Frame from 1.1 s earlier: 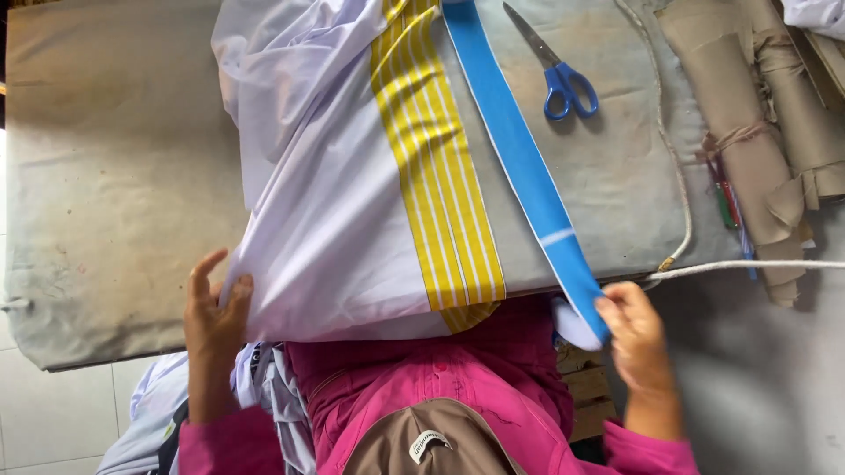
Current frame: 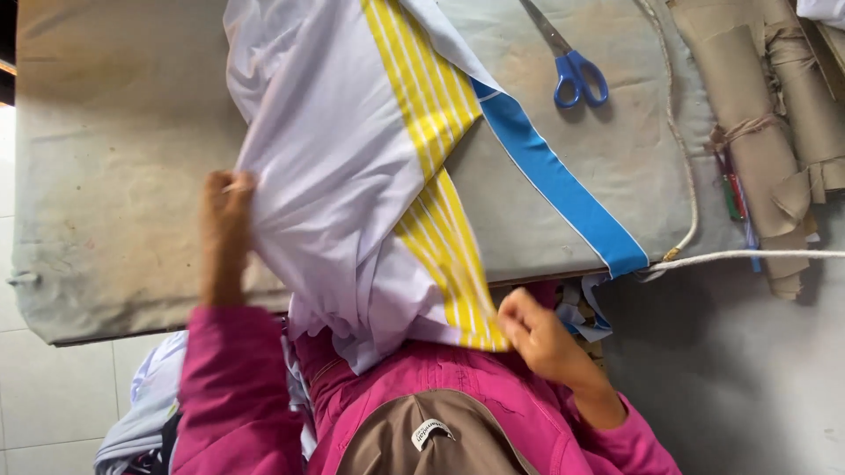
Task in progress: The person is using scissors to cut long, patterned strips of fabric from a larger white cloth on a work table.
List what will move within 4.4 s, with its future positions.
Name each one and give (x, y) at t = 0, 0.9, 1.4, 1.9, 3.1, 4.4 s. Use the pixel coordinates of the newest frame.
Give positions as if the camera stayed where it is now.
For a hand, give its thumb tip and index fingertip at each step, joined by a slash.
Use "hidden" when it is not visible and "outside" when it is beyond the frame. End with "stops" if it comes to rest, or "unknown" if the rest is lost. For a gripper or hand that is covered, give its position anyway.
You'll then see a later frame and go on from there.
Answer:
white cloth with yellow and blue stripes: (363, 172) (314, 181) (378, 169) (371, 172) (379, 162) (379, 162)
blue-handled scissors: (568, 57) (568, 57) (568, 57) (568, 57) (568, 57) (605, 127)
left hand: (247, 179)/(245, 187) (347, 37)/(352, 37) unknown
right hand: (499, 325)/(503, 328) (537, 295)/(534, 293) (582, 354)/(582, 340) (544, 185)/(542, 160) outside (605, 140)/(596, 143)

